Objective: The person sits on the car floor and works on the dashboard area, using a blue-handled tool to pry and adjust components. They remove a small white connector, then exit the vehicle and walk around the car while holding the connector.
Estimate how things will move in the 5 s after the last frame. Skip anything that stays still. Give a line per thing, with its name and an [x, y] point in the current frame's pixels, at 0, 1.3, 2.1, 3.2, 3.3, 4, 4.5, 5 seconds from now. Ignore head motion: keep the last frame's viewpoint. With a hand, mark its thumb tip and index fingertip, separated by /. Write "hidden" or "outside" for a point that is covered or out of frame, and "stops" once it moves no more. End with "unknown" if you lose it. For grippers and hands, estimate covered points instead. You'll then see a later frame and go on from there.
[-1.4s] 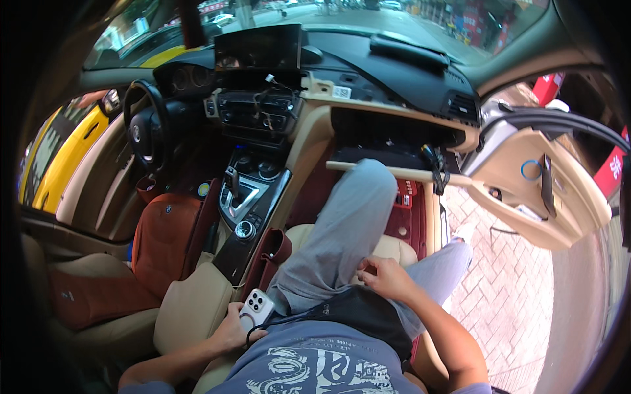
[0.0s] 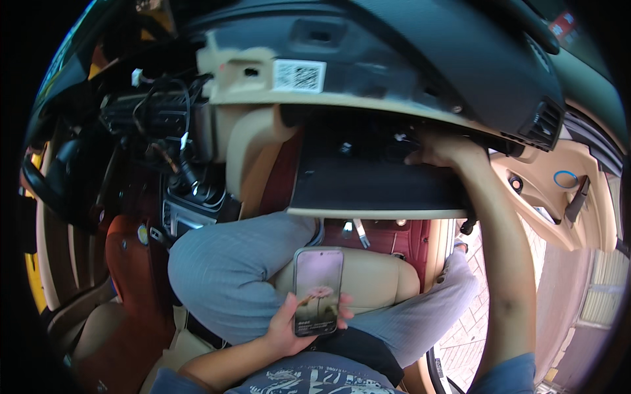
white smartphone: [317, 292] [355, 297] [342, 291] [332, 296] stops
coiled black cable: [399, 148] [401, 257] [422, 135] hidden hidden hidden hidden hidden
small black cable socket: [347, 149] [347, 149] [347, 149] [388, 138] [390, 137] [393, 133] [397, 135] [380, 135]
left hand: [285, 291]/[337, 290] [347, 320]/[354, 290] [346, 307]/[362, 283] [388, 121]/[388, 127] [390, 117]/[390, 126] [388, 115]/[389, 113] [394, 123]/[394, 135] [373, 124]/[381, 122]
right hand: [410, 162]/[411, 125] [389, 264]/[400, 233] [368, 138]/[375, 137] [398, 133]/[393, 129] [401, 131]/[395, 127] [399, 136]/[396, 125] [403, 135]/[397, 127] [395, 132]/[390, 128]

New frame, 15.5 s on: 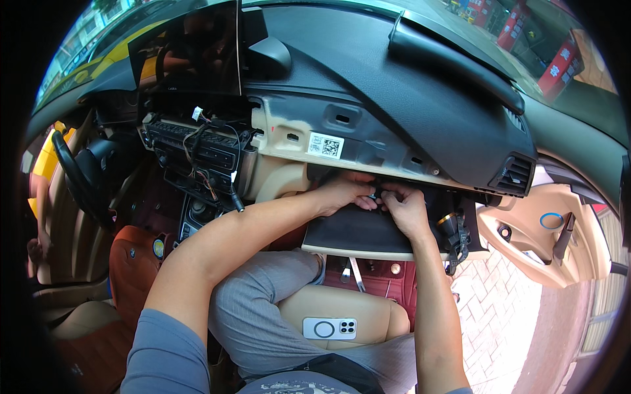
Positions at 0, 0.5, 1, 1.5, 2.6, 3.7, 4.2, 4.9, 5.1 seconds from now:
coiled black cable: hidden hidden hidden [391, 192] [399, 192] [406, 199] stops
small white connector: hidden hidden hidden hidden hidden hidden [374, 196] [387, 251] [380, 275]
small black cable socket: [376, 194] [376, 195] [373, 193] [364, 197] [366, 200] [362, 197] [368, 190] [351, 194] [358, 199]
left hand: [372, 189]/[373, 181] [373, 190]/[375, 181] [372, 180]/[376, 180] [366, 183]/[368, 183] [370, 189]/[369, 188] [372, 183]/[372, 181] [370, 202]/[373, 185] [352, 204]/[360, 186] [348, 210]/[355, 184]
right hand: [386, 193]/[382, 188] [384, 193]/[382, 187] [384, 194]/[383, 187] [410, 188]/[414, 183] [410, 189]/[414, 180] [374, 201]/[374, 190] [380, 193]/[372, 182] [392, 249]/[385, 233] [385, 271]/[379, 253]

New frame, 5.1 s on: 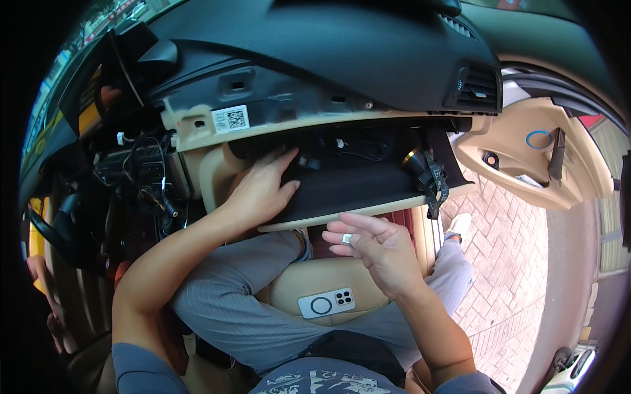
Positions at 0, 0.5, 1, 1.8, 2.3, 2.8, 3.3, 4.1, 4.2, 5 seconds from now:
small white connector: [347, 239] [291, 276] [283, 280] [267, 265] [269, 266] [275, 271] [281, 274] [315, 299] [317, 301] [332, 345]
left hand: [296, 178]/[297, 149] [282, 287]/[280, 268] [278, 288]/[276, 273] [264, 275]/[254, 262] [267, 276]/[259, 263] [270, 279]/[267, 267] [275, 282]/[272, 269] [307, 301]/[311, 300] [310, 302]/[313, 301] [325, 346]/[328, 344]
right hand: [349, 235]/[341, 215] [293, 276]/[287, 234] [288, 279]/[279, 235] [279, 260]/[268, 266] [280, 262]/[270, 267] [281, 267]/[278, 270] [287, 271]/[282, 276] [355, 304]/[349, 286] [352, 307]/[342, 290] [414, 333]/[427, 314]

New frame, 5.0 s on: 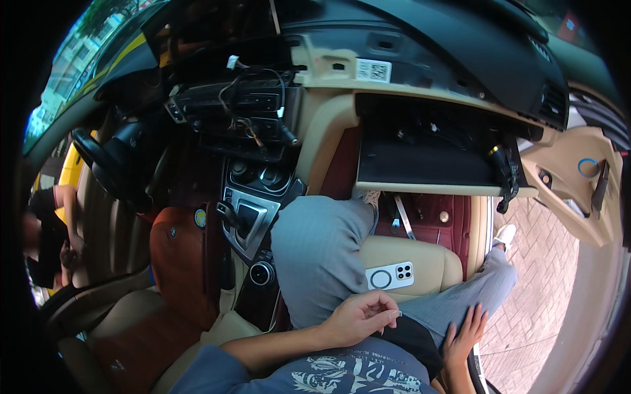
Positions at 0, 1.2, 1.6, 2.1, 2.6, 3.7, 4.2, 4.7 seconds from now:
small white connector: [399, 314] [454, 330] [521, 278] hidden hidden [602, 225] [609, 273] hidden
left hand: [393, 314]/[395, 313] [458, 328]/[452, 320] [516, 278]/[517, 271] [517, 251]/[512, 247] [507, 248]/[504, 243] [603, 222]/[604, 222] [593, 223]/[594, 220] unknown
right hand: [455, 326]/[472, 308] [416, 285]/[418, 261] [494, 320]/[503, 303] [455, 380]/[464, 362] [454, 388]/[468, 369] [452, 364]/[455, 362] [443, 360]/[440, 358] [527, 364]/[521, 365]

